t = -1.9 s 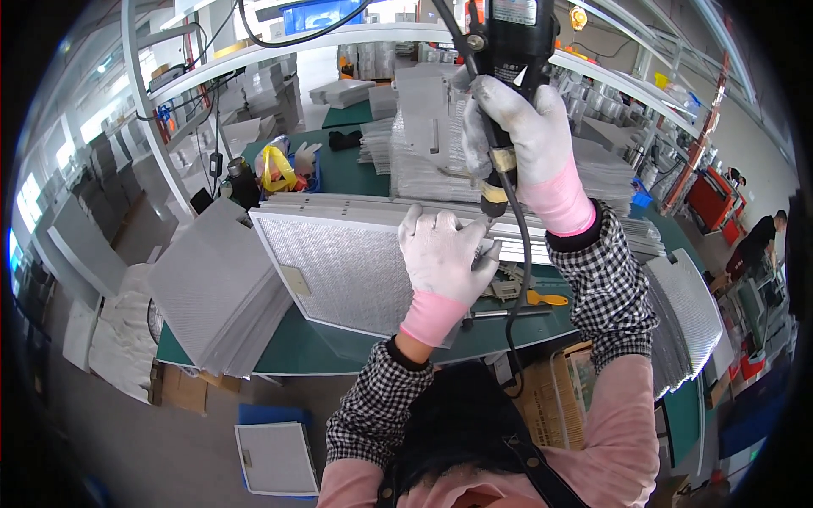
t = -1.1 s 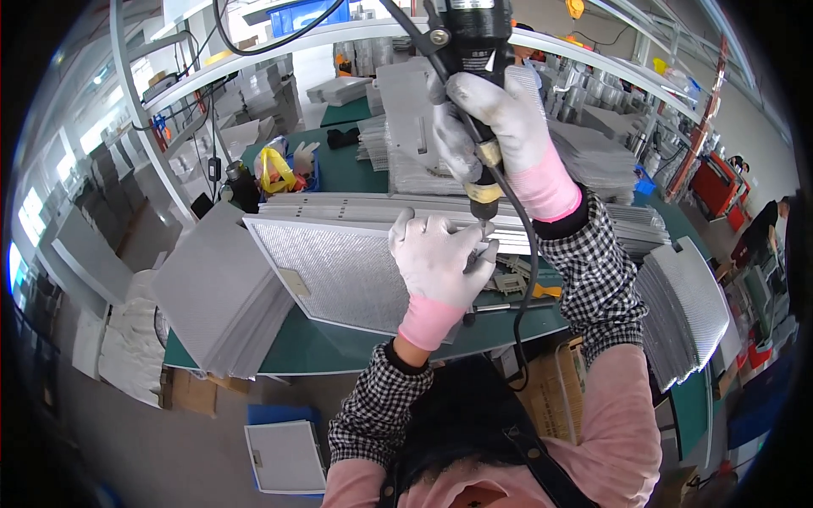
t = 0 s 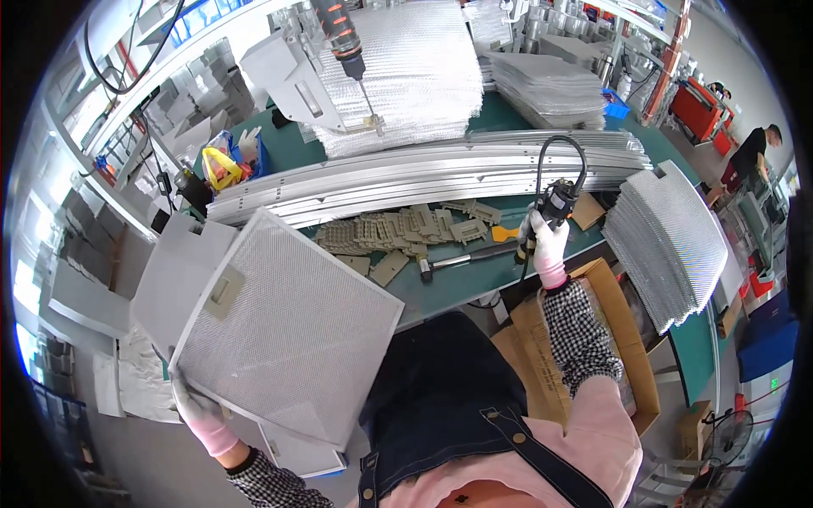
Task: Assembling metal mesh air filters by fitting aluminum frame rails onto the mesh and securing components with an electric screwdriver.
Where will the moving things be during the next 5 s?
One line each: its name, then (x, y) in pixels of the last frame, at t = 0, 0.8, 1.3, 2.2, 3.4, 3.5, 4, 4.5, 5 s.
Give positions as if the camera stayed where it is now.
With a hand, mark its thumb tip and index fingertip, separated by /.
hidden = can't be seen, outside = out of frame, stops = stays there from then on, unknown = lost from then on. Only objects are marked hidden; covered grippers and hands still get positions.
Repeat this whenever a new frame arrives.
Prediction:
black corded electric screwdriver: (550, 212) (483, 172) (452, 165) (329, 188) (332, 176) (365, 161) (386, 166) (395, 162) (355, 191)
framed metal mesh filter: (290, 324) (393, 320) (383, 318) (387, 322) stops
left hand: (173, 375)/(175, 352) (346, 315)/(323, 277) (378, 293)/(377, 282) (385, 290)/(374, 285) (375, 282)/(362, 278) (371, 280)/(363, 272) (376, 280)/(357, 282) (374, 276)/(356, 279) (384, 282)/(367, 280)
right hand: (533, 209)/(529, 209) (519, 133)/(465, 135) (456, 146)/(405, 150) (302, 247)/(290, 223) (293, 238)/(289, 213) (302, 235)/(293, 191) (321, 227)/(305, 205) (326, 235)/(305, 204) (319, 249)/(298, 216)

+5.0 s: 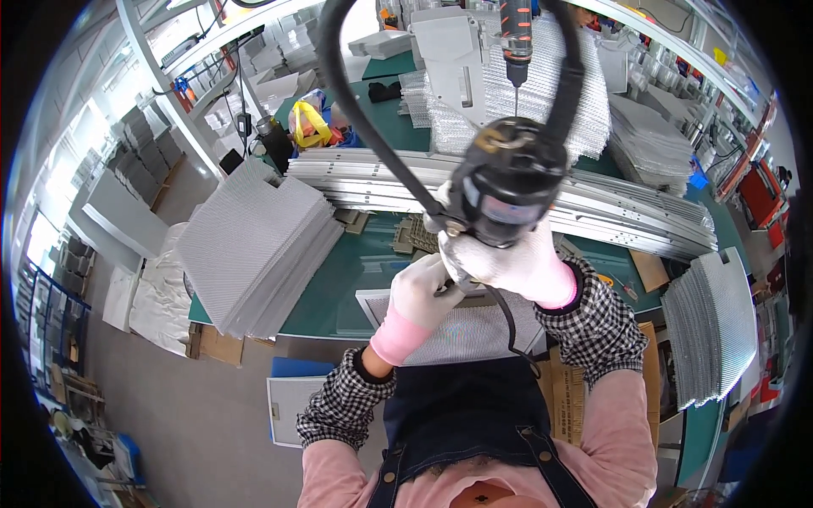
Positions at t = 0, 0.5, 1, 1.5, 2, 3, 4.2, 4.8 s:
black corded electric screwdriver: (500, 201) (415, 183) (477, 201) (564, 211) (614, 272) hidden hidden hidden
framed metal mesh filter: (457, 326) (462, 330) (459, 338) (458, 336) (472, 332) (280, 429) (320, 414) (320, 414)
left hand: (467, 284)/(453, 278) (472, 300)/(450, 297) (476, 318)/(462, 312) (460, 313)/(455, 292) (388, 349)/(391, 346) (271, 472)/(284, 471) (309, 219)/(300, 192) (255, 171)/(246, 153)
right hand: (447, 243)/(438, 206) (400, 227)/(404, 223) (437, 262)/(429, 246) (540, 225)/(511, 209) (618, 286)/(624, 258) (490, 320)/(474, 292) (480, 269)/(463, 243) (579, 67)/(599, 58)

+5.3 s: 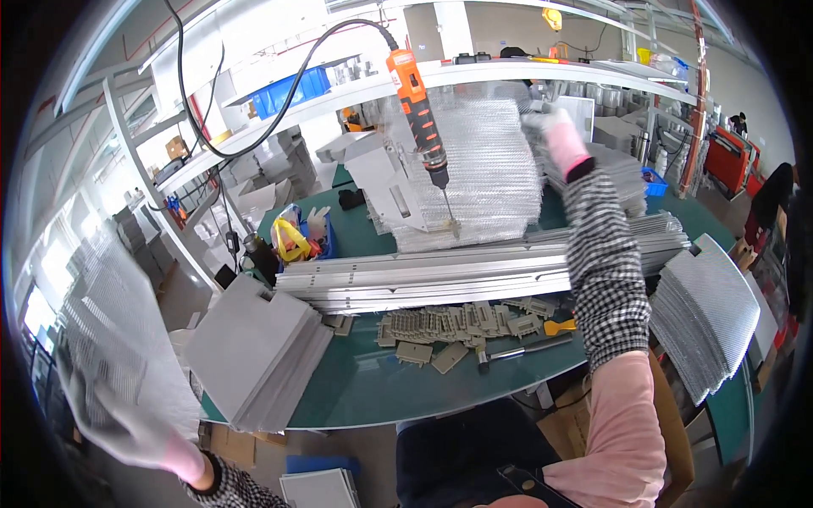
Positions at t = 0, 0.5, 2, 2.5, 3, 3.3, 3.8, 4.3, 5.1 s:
notched metal mesh sheet: (121, 337) (386, 364) (442, 392) (444, 392) (448, 392) (449, 412) (449, 408) (431, 395) (470, 425)
notched metal mesh sheet: (718, 295) (718, 295) (718, 295) (714, 298) (512, 374) hidden hidden hidden hidden
left hand: (92, 393)/(71, 375) (238, 381)/(226, 349) (352, 361)/(357, 346) (354, 353)/(358, 337) (352, 359)/(360, 343) (368, 366)/(373, 348) (341, 360)/(370, 348) (329, 361)/(337, 347) (376, 416)/(381, 408)
right hand: (528, 113)/(530, 97) (632, 145)/(628, 128) (597, 342)/(596, 324) (736, 282)/(739, 267) (591, 341)/(588, 329) (521, 367)/(514, 359) (524, 367)/(517, 359) (500, 396)/(506, 357) (552, 414)/(545, 410)

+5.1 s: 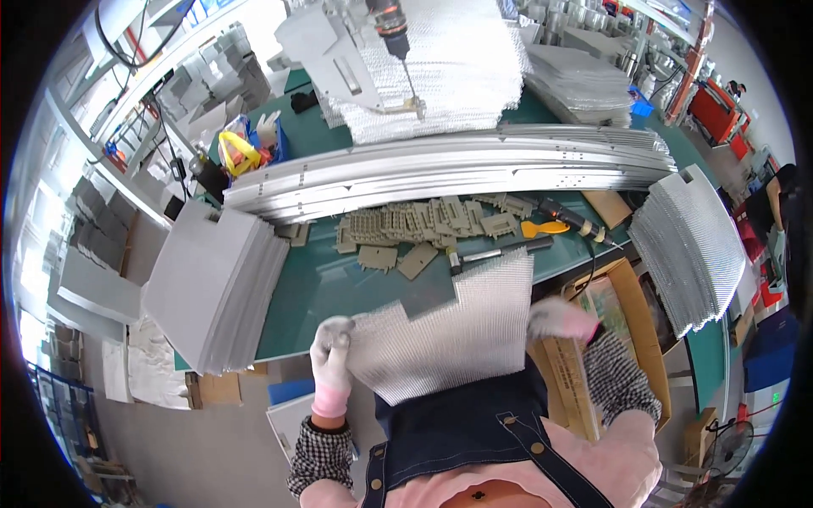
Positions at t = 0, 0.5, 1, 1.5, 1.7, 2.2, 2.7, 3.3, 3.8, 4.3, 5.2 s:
notched metal mesh sheet: (445, 337) (440, 332) (437, 328) (436, 330) (437, 333) (434, 328) (434, 330) (443, 329) (435, 325) (436, 311) (428, 331)
beige plastic latch plate: hidden (488, 202) (414, 235) (418, 261) (419, 260) (414, 262) (417, 268) (427, 265) (417, 267) (425, 257) hidden
aluminum frame rail: hidden hidden hidden hidden hidden hidden hidden hidden hidden (436, 167) (357, 287)
left hand: (340, 336)/(346, 325) (350, 315)/(350, 304) (345, 279)/(356, 266) (388, 273)/(371, 240) (410, 282)/(394, 271) (397, 271)/(389, 257) (391, 270)/(391, 254) (412, 284)/(406, 255) (373, 271)/(370, 260) (347, 265)/(354, 256) (351, 298)/(354, 293)
right hand: (532, 325)/(523, 320) (502, 201)/(498, 192) (430, 235)/(435, 234) (430, 253)/(430, 247) (431, 255)/(434, 251) (430, 257)/(422, 244) (450, 265)/(444, 252) (454, 265)/(454, 255) (430, 250)/(412, 242) (534, 161)/(536, 149) (375, 290)/(372, 273)

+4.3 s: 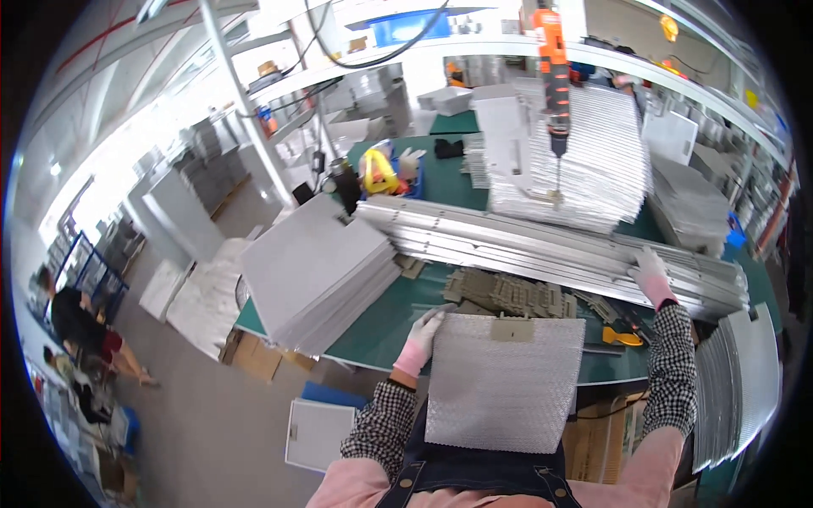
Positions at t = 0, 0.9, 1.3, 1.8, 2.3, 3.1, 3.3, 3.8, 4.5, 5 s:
notched metal mesh sheet: (502, 381) (494, 393) (488, 396) (488, 398) (493, 397) (493, 392) (493, 390) (499, 392) (479, 385) (496, 379)
beige plastic latch plate: (512, 330) hidden hidden hidden hidden (493, 362) (491, 356) (490, 354) (454, 358) (494, 340)
aluminum frame rail: (546, 254) (452, 334) (445, 342) (446, 345) (468, 353) (493, 348) (492, 341) (493, 344) (466, 339) (496, 322)
left hand: (444, 312)/(451, 308) (443, 341)/(446, 338) (434, 347)/(437, 339) (436, 353)/(438, 351) (433, 365)/(429, 344) (407, 359)/(398, 347) (407, 354)/(399, 341) (432, 356)/(430, 341) (403, 352)/(392, 353) (403, 331)/(405, 328)
right hand: (630, 273)/(635, 262) (468, 341)/(470, 327) (470, 351)/(470, 336) (469, 352)/(472, 343) (501, 365)/(502, 353) (578, 347)/(583, 342) (570, 344)/(579, 332) (571, 351)/(579, 341) (544, 389)/(546, 374) (571, 389)/(569, 383)

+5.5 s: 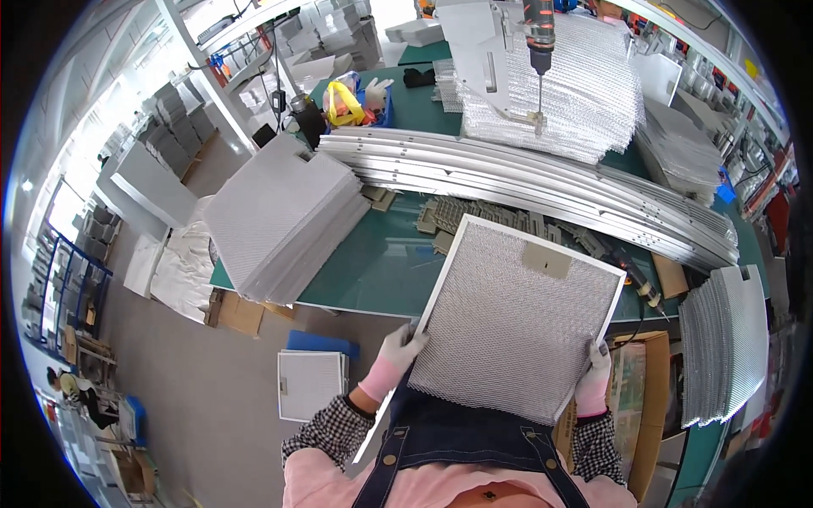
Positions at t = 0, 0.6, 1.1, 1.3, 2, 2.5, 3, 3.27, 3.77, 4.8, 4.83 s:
notched metal mesh sheet: (514, 317) (511, 326) (589, 186) (578, 172) (448, 343) (444, 346) (452, 346) (465, 351) (433, 346) (499, 331) (497, 330)
beige plastic latch plate: (546, 260) (528, 262) (705, 108) (595, 23) (358, 360) (352, 365) (358, 359) (371, 356) (347, 378) (503, 399) (500, 396)
aluminum frame rail: (546, 244) (529, 247) (712, 82) outside (344, 365) (340, 369) (346, 365) (359, 368) (341, 389) (506, 404) (504, 402)
left hand: (424, 332)/(425, 333) (413, 369)/(414, 367) (431, 281)/(417, 237) (486, 322)/(470, 268) (413, 267)/(408, 256) (442, 284)/(444, 271) (460, 275)/(453, 265) (533, 276)/(532, 258) (454, 270)/(443, 265) (391, 287)/(386, 274) (392, 283)/(379, 259)
right hand: (593, 341)/(586, 336) (576, 369)/(570, 366) (669, 315)/(660, 286) (706, 260)/(696, 236) (525, 273)/(522, 261) (492, 270)/(495, 265) (535, 274)/(543, 270) (542, 279)/(546, 271) (551, 358)/(565, 347) (577, 265)/(575, 253) (566, 264)/(565, 254)

